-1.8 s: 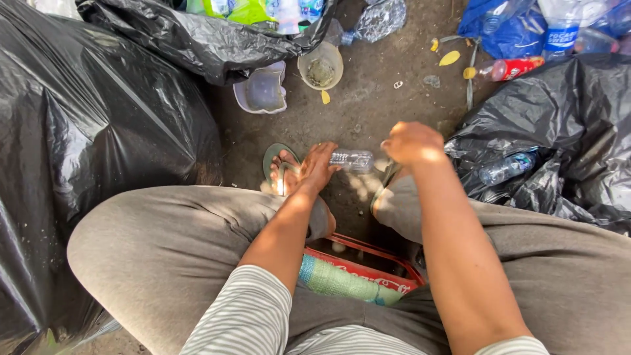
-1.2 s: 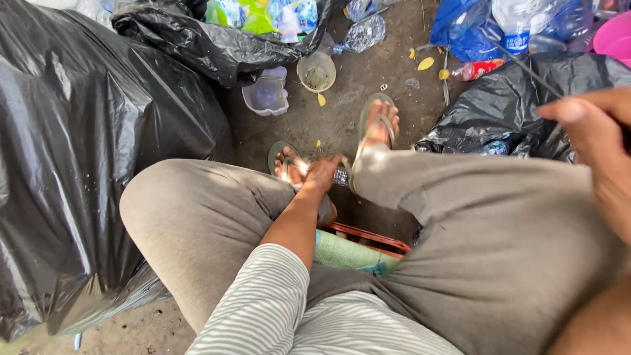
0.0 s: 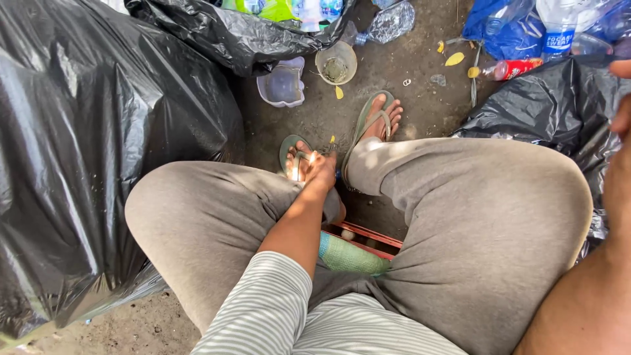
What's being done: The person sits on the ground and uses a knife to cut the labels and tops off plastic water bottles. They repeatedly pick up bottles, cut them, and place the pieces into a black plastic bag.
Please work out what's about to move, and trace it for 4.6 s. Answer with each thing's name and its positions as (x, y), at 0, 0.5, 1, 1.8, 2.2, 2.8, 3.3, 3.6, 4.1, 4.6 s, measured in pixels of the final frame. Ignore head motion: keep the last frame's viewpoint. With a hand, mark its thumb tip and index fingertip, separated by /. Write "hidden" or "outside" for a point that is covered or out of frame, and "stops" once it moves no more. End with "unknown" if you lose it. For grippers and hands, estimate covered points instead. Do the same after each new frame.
small clear plastic bottle: (335, 175) (360, 168) (371, 185) outside hidden hidden hidden hidden hidden hidden
knife with wooden handle: hidden hidden hidden outside (612, 149) (543, 180) hidden hidden hidden outside
tall clear water bottle: hidden hidden hidden hidden hidden hidden hidden hidden (543, 177) (613, 120)
light blue bottle cap: hidden hidden hidden hidden hidden hidden hidden hidden (553, 197) outside
left hand: (324, 173)/(327, 158) (349, 176)/(352, 150) (354, 184)/(352, 175) outside (302, 169)/(298, 137) (290, 151)/(285, 130) (284, 150)/(277, 129) (285, 149)/(278, 129) (288, 143)/(285, 120) (348, 141)/(343, 74)

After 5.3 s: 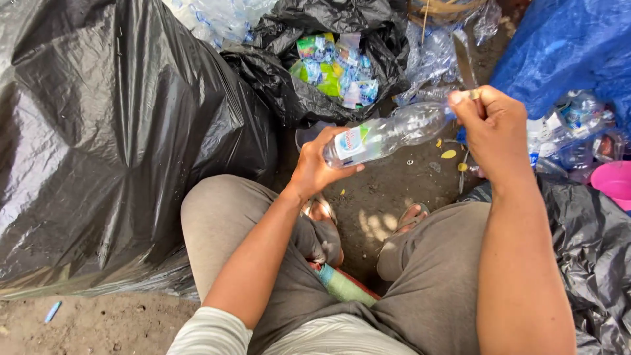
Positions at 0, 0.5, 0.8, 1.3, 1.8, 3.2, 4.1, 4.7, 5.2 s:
knife with wooden handle: (469, 77) (478, 77) (481, 81) (483, 83) (499, 82) (510, 97) (504, 101) (507, 103) (507, 106)
tall clear water bottle: (388, 134) (397, 133) (401, 133) (399, 133) (394, 132) (307, 134) (313, 123) (321, 120) (321, 118)
light blue bottle cap: (453, 108) (465, 103) (468, 105) (472, 105) (485, 96) (494, 102) (488, 101) (489, 102) (484, 105)
white and green bottle label: (355, 143) (364, 149) (367, 147) (362, 149) (361, 146) hidden hidden hidden hidden
left hand: (358, 169)/(351, 134) (359, 175)/(359, 154) (344, 147)/(358, 160) (332, 134)/(363, 154) (333, 134)/(357, 155) (315, 139)/(285, 132) (315, 136)/(302, 117) (311, 135)/(323, 99) (309, 132)/(322, 98)
right hand: (456, 100)/(464, 120) (469, 103)/(462, 92) (466, 110)/(465, 93) (469, 121)/(471, 87) (483, 113)/(490, 77) (493, 114)/(509, 77) (487, 115)/(504, 80) (487, 118)/(506, 86) (481, 119)/(506, 87)

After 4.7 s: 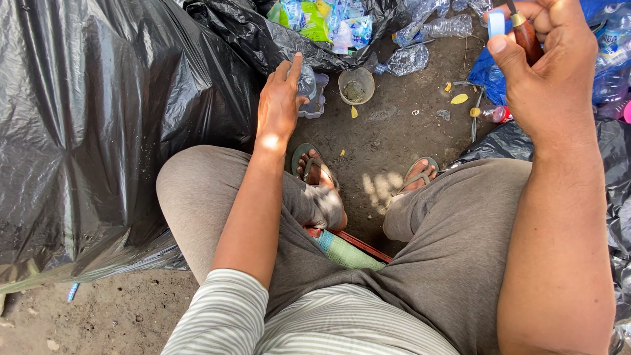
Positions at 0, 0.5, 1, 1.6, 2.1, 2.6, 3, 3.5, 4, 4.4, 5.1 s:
knife with wooden handle: (520, 22) (521, 25) (523, 28) (527, 28) (531, 29) outside outside outside hidden hidden (348, 165)
tall clear water bottle: (304, 81) (303, 79) (305, 78) (306, 79) (306, 81) (318, 89) (284, 62) (322, 97) (356, 85) (322, 76) (281, 73)
light blue bottle cap: (496, 25) (490, 30) (492, 32) (499, 29) (504, 28) (607, 249) outside hidden hidden hidden hidden
white and green bottle label: hidden hidden hidden hidden hidden hidden (287, 59) (319, 95) (330, 101) (324, 120) (294, 113)
left hand: (295, 100)/(301, 56) (293, 96)/(300, 55) (301, 97)/(300, 54) (296, 95)/(303, 57) (304, 102)/(303, 61) (309, 104)/(314, 68) (275, 71)/(259, 58) (312, 110)/(309, 81) (313, 114)/(296, 111) (300, 144)/(327, 132) (268, 129)/(297, 113)
right hand: (494, 48)/outside (487, 50)/outside (489, 53)/outside (495, 50)/outside (500, 48)/outside outside outside outside outside (392, 134)/(390, 116) (356, 176)/(366, 175)

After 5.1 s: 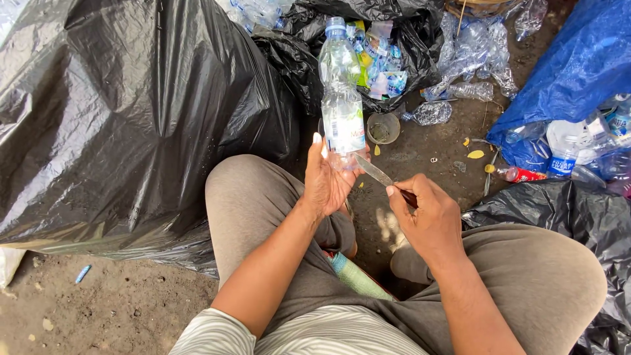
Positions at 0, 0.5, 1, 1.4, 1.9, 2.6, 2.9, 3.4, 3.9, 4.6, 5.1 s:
knife with wooden handle: (385, 179) (381, 179) (387, 177) (398, 173) (427, 174) (467, 175) (473, 168) (610, 114) (434, 47) (429, 66) (422, 165)
tall clear water bottle: (341, 94) (346, 94) (353, 95) (379, 109) (396, 112) (408, 149) (474, 215) (433, 168) (336, 96) (345, 117) (371, 157)
white and green bottle label: (344, 128) (349, 129) (357, 130) (380, 147) (390, 155) (443, 155) (434, 172) (541, 168) (411, 64) (376, 80) (376, 80)
left hand: (318, 137)/(346, 129) (322, 136)/(353, 131) (336, 139)/(347, 121) (379, 158)/(372, 134) (386, 165)/(375, 139) (397, 218)/(403, 179) (400, 248)/(418, 209) (392, 214)/(393, 189) (354, 137)/(350, 131) (373, 147)/(358, 140) (379, 174)/(335, 144)
right hand: (391, 190)/(399, 191) (391, 189)/(400, 192) (396, 186)/(402, 189) (401, 176)/(408, 177) (411, 170)/(424, 172) (435, 170)/(440, 168) (447, 158)/(452, 158) (536, 147)/(558, 140) (424, 52)/(430, 52) (417, 60)/(406, 77) (398, 185)/(414, 180)

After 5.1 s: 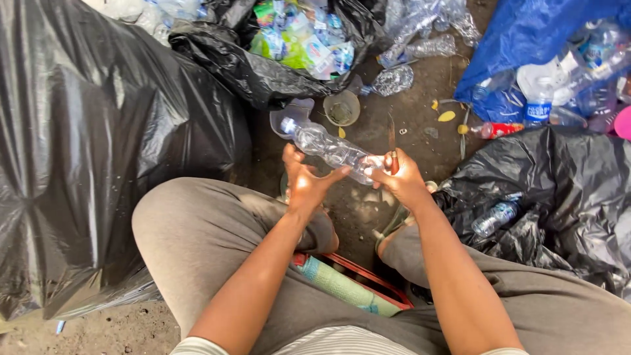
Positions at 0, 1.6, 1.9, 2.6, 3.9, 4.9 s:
knife with wooden handle: (392, 146) hidden hidden (465, 112) (618, 198) (629, 195)
tall clear water bottle: (333, 151) (372, 198) (361, 192) (351, 199) hidden (346, 189)
left hand: (347, 168)/(294, 142) (352, 191)/(359, 187) (353, 190)/(355, 190) (359, 170)/(348, 159) (462, 123)/(454, 102) (336, 186)/(332, 173)

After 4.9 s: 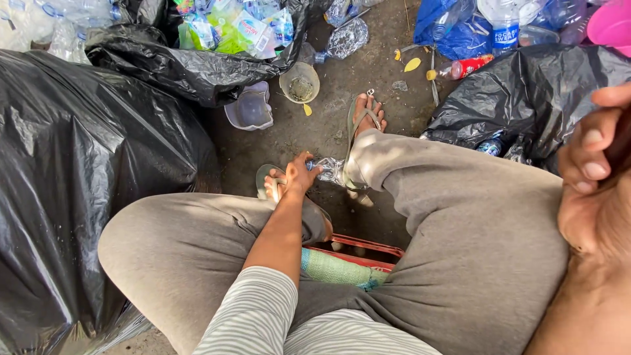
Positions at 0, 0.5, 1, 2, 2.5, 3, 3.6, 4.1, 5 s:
knife with wooden handle: (621, 138) hidden hidden hidden (540, 189) (536, 193) (477, 199) outside (299, 108)
tall clear water bottle: (330, 171) (312, 161) outside hidden hidden hidden hidden hidden hidden
clear bottle with dark blue cap: hidden hidden hidden hidden (504, 205) (508, 203) (464, 192) outside (245, 119)
left hand: (319, 170)/(312, 158) (292, 156)/(282, 150) outside (259, 173)/(254, 140) (252, 167)/(246, 139) (246, 168)/(242, 140) (248, 167)/(243, 140) (290, 156)/(290, 117) (250, 139)/(250, 112)
right hand: outside/(612, 100) outside unknown

